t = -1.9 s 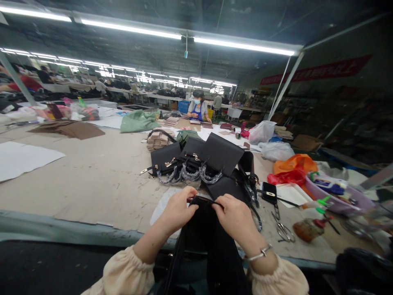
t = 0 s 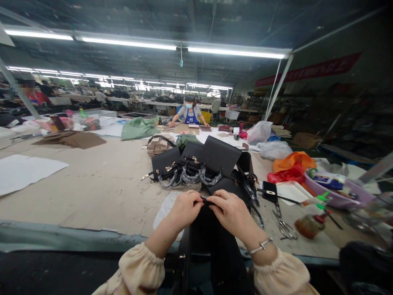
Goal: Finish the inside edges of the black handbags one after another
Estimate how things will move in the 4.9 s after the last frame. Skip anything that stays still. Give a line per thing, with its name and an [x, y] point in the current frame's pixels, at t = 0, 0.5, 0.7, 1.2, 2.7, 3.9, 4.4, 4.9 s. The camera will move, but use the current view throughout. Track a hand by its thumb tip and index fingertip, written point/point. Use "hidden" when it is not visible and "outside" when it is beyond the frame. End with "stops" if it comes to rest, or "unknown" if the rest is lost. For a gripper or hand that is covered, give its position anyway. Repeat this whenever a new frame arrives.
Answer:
left hand: [201, 202]/[204, 204] [198, 203]/[202, 202] [196, 201]/[199, 198] [197, 200]/[201, 195] [201, 197]/[205, 198] [208, 200]/[212, 200] [205, 199]/[211, 200] [205, 196]/[208, 198]
right hand: [213, 205]/[207, 200] [208, 203]/[207, 205] [207, 202]/[209, 204] [208, 201]/[208, 204] [209, 201]/[210, 203] [214, 202]/[215, 207] [213, 201]/[216, 206] [209, 200]/[214, 203]

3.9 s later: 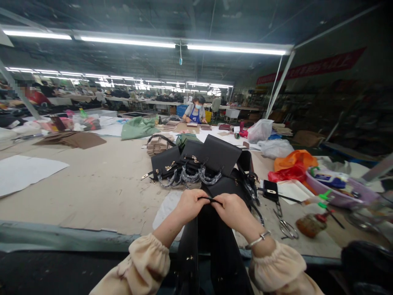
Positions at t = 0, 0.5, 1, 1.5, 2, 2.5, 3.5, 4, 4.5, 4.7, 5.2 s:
black leather handbag: [210, 244] [210, 242] [213, 243] [211, 242] [210, 245] [210, 247] [181, 225] [186, 230] [191, 235] [202, 232] [190, 245]
left hand: [207, 200]/[211, 200] [204, 199]/[210, 200] [204, 196]/[208, 198] [203, 195]/[206, 196] stops
right hand: [213, 202]/[215, 207] [213, 201]/[215, 206] [209, 200]/[213, 203] [211, 199]/[213, 201] [216, 199]/[218, 203] [216, 199]/[217, 204] [230, 258]/[218, 256] unknown

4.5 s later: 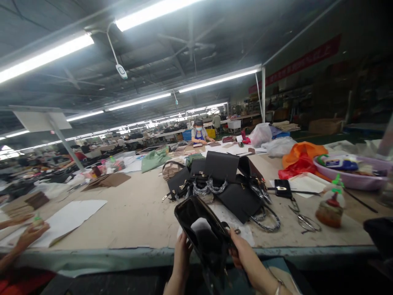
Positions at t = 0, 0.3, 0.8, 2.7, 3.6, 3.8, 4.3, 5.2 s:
black leather handbag: [206, 234] [212, 227] [203, 236] [209, 229] stops
left hand: [187, 229]/[192, 226] [210, 251]/[196, 228] [181, 243]/[190, 229] [187, 240]/[192, 227] [188, 234]/[189, 226] [187, 234]/[189, 227] [187, 232]/[188, 228] [186, 229]/[187, 228]
right hand: [231, 228]/[227, 240] [229, 226]/[228, 240] [227, 251]/[226, 254] [204, 223]/[196, 213] [188, 227]/[192, 228] [189, 226]/[192, 228] [198, 221]/[199, 221] [196, 214]/[201, 214]

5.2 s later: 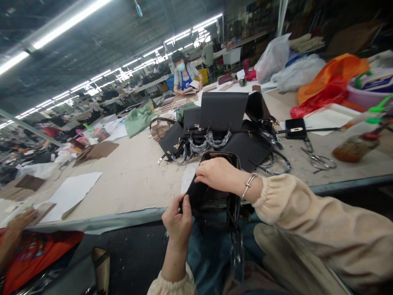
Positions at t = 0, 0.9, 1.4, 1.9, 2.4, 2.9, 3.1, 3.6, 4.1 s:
black leather handbag: [215, 195] [211, 189] [209, 189] [211, 189] [212, 189] stops
left hand: [186, 198]/[187, 195] [184, 187]/[185, 188] [185, 188]/[186, 188] [187, 188]/[187, 190] [191, 182]/[190, 180] [187, 177]/[188, 183] [188, 177]/[188, 184] [189, 177]/[189, 185] [190, 178]/[191, 187]
right hand: [196, 179]/[202, 178] [198, 171]/[202, 170] [196, 170]/[201, 168] [196, 169]/[201, 168] [196, 168]/[200, 168] [202, 163]/[206, 163] stops

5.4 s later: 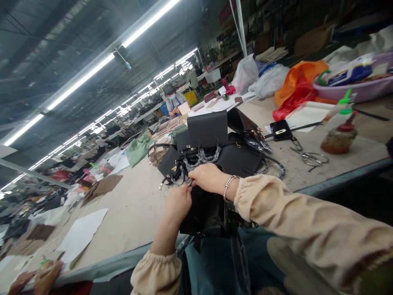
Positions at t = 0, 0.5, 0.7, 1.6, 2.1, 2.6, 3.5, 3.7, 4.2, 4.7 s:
left hand: [190, 187]/[189, 193] [178, 213]/[177, 223] [181, 208]/[179, 220] [190, 186]/[190, 190] [190, 185]/[191, 192] [192, 185]/[192, 192] [193, 180]/[192, 186] stops
right hand: [193, 182]/[194, 181] [192, 184]/[195, 181] [193, 184]/[195, 181] [197, 180]/[193, 172] [197, 177]/[193, 172] [197, 176]/[197, 176] [200, 172]/[200, 170] stops

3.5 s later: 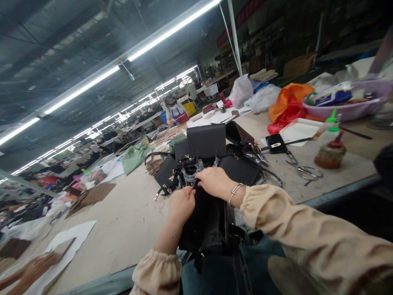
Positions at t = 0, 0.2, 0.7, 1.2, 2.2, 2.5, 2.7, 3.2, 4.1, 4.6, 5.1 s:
black leather handbag: [206, 221] [206, 220] [206, 222] [207, 222] [209, 220] [206, 217] [208, 220] [215, 226] [215, 236] [213, 231] [212, 219]
left hand: [192, 191]/[191, 198] [193, 191]/[191, 197] [193, 191]/[191, 197] [194, 192]/[193, 198] [194, 184]/[192, 188] [195, 182]/[192, 187] [192, 184]/[191, 190] [186, 188]/[186, 196] unknown
right hand: [199, 184]/[200, 181] [198, 183]/[199, 182] [198, 183]/[199, 182] [199, 183]/[199, 182] [215, 199]/[209, 185] [222, 261]/[221, 209] [234, 246]/[226, 206] [234, 231]/[228, 195] [223, 221]/[221, 210] [217, 212]/[216, 207] [218, 211]/[214, 203]

